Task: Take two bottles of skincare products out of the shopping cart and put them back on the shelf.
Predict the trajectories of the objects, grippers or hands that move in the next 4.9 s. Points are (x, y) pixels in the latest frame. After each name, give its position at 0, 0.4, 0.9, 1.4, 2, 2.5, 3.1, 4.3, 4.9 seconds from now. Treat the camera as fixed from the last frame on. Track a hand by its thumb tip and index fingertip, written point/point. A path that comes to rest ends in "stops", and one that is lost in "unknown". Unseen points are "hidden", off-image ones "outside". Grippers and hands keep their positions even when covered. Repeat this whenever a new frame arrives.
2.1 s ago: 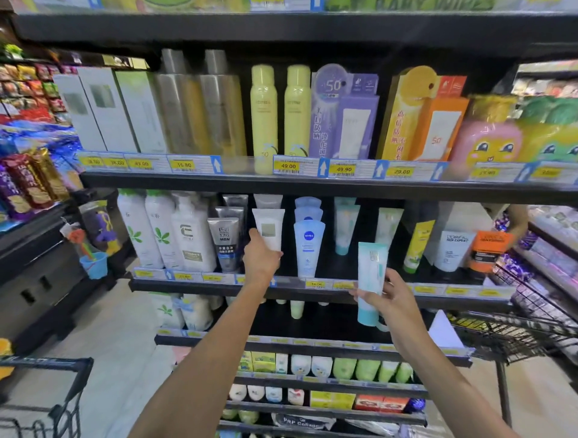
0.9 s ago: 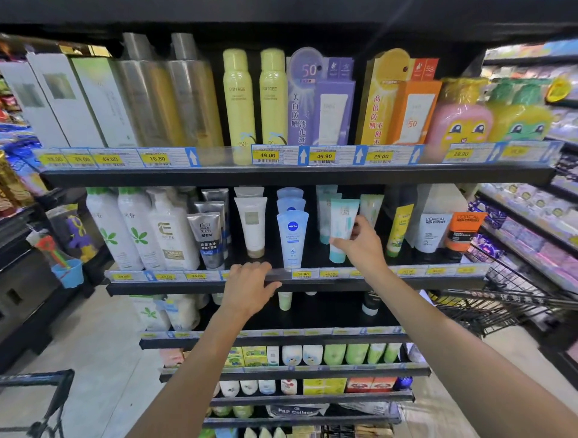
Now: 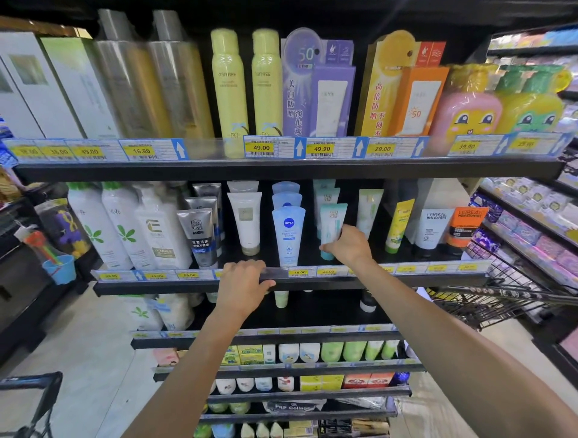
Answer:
left hand: (273, 277)/(264, 272) (273, 277)/(264, 273) (273, 277)/(264, 273) (274, 279)/(264, 271) (182, 408)/(159, 396) outside outside outside outside
right hand: (320, 249)/(333, 234) (320, 248)/(332, 235) (319, 244)/(332, 233) (327, 246)/(346, 242) (249, 365)/(256, 323) outside outside outside outside

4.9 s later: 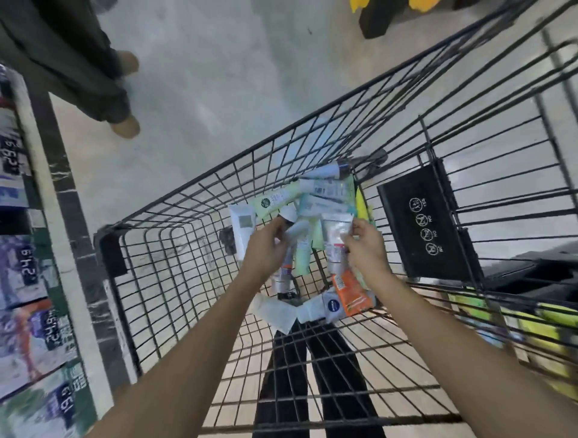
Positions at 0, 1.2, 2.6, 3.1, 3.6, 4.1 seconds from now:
whitish-green tube with white cap: (297, 229) outside hidden hidden hidden hidden

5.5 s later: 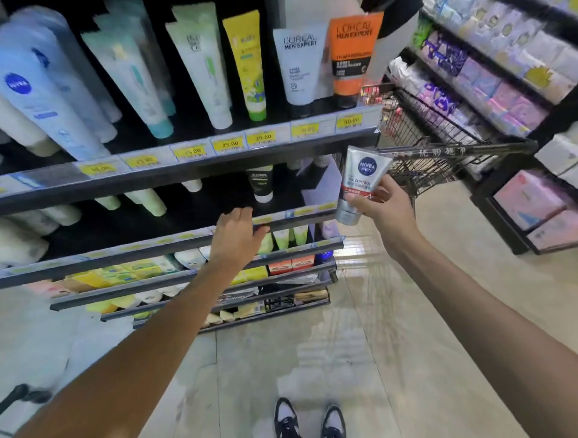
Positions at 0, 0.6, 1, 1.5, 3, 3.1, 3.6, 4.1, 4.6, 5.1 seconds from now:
silver Nivea Men tube with red band: (360, 184) (347, 170) (334, 168) (330, 158) hidden hidden hidden hidden hidden hidden
left hand: (266, 226)/(248, 209) (269, 226)/(253, 226) (266, 227)/(250, 223) (266, 228)/(251, 223) outside outside outside outside outside outside
right hand: (347, 198)/(357, 180) (336, 180)/(345, 163) (329, 178)/(332, 162) (323, 171)/(332, 156) outside outside outside outside outside outside

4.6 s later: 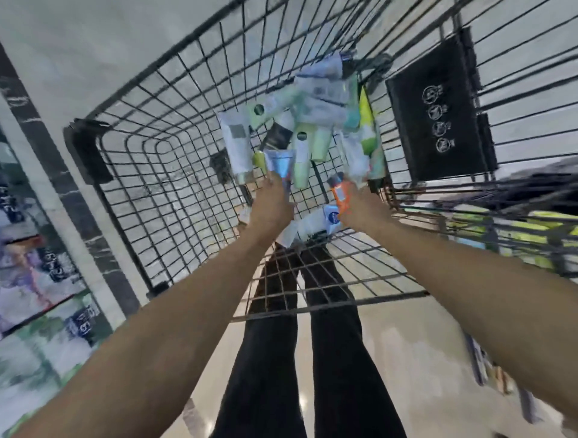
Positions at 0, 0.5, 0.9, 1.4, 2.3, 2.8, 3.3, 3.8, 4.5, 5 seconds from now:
silver Nivea Men tube with orange band: (279, 169) (277, 170) (300, 173) (469, 117) outside outside outside outside outside outside
orange L'Oreal Men Expert tube: (340, 192) (338, 190) (367, 167) outside outside outside outside outside outside outside
left hand: (293, 204)/(274, 180) (285, 199)/(273, 176) (293, 200)/(299, 180) (538, 258)/(536, 164) unknown
right hand: (341, 216)/(349, 193) (348, 196)/(347, 192) (374, 170)/(376, 166) outside outside outside unknown

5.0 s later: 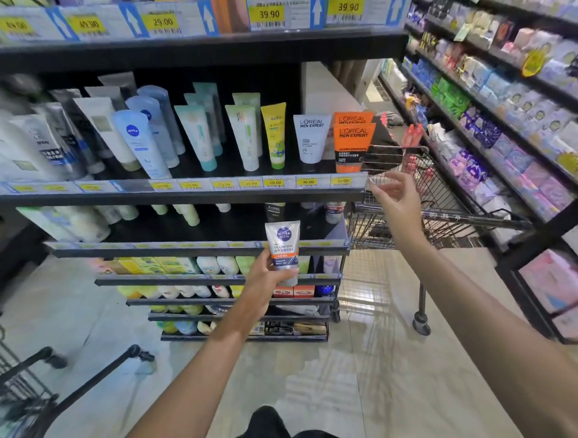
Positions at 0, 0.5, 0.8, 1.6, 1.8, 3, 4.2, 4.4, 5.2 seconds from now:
silver Nivea Men tube with orange band: (284, 251) (298, 229) (304, 216) (309, 207) (309, 207) hidden hidden hidden hidden
left hand: (300, 273)/(288, 251) (312, 249)/(298, 236) (316, 227)/(300, 216) (315, 217)/(299, 202) (316, 217)/(299, 203) (9, 380)/outside outside outside outside
right hand: (374, 187)/(385, 176) (329, 245)/(328, 231) (335, 247)/(331, 245) (330, 243)/(327, 241) (330, 244)/(327, 242) (44, 355)/(42, 333) outside outside outside

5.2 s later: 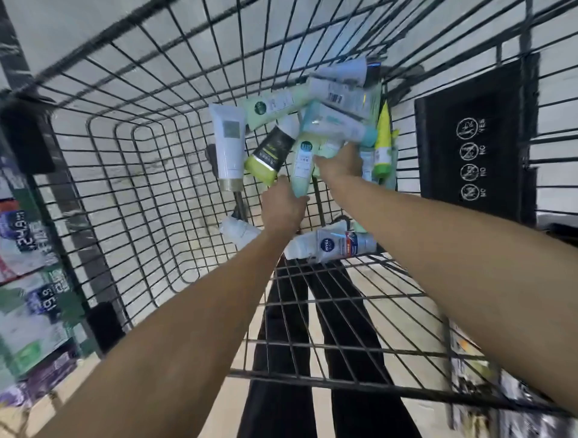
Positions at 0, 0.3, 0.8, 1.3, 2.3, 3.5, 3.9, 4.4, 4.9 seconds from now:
light green tube with round teal logo: (303, 165) (307, 180) (352, 195) hidden hidden outside outside outside outside
light green tube with round dark green logo: (327, 154) (329, 165) (482, 205) hidden outside outside outside outside outside
left hand: (308, 197)/(289, 189) (304, 209)/(292, 203) (340, 303)/(328, 216) unknown
right hand: (313, 155)/(340, 150) (311, 174)/(334, 172) (413, 268)/(461, 216) unknown

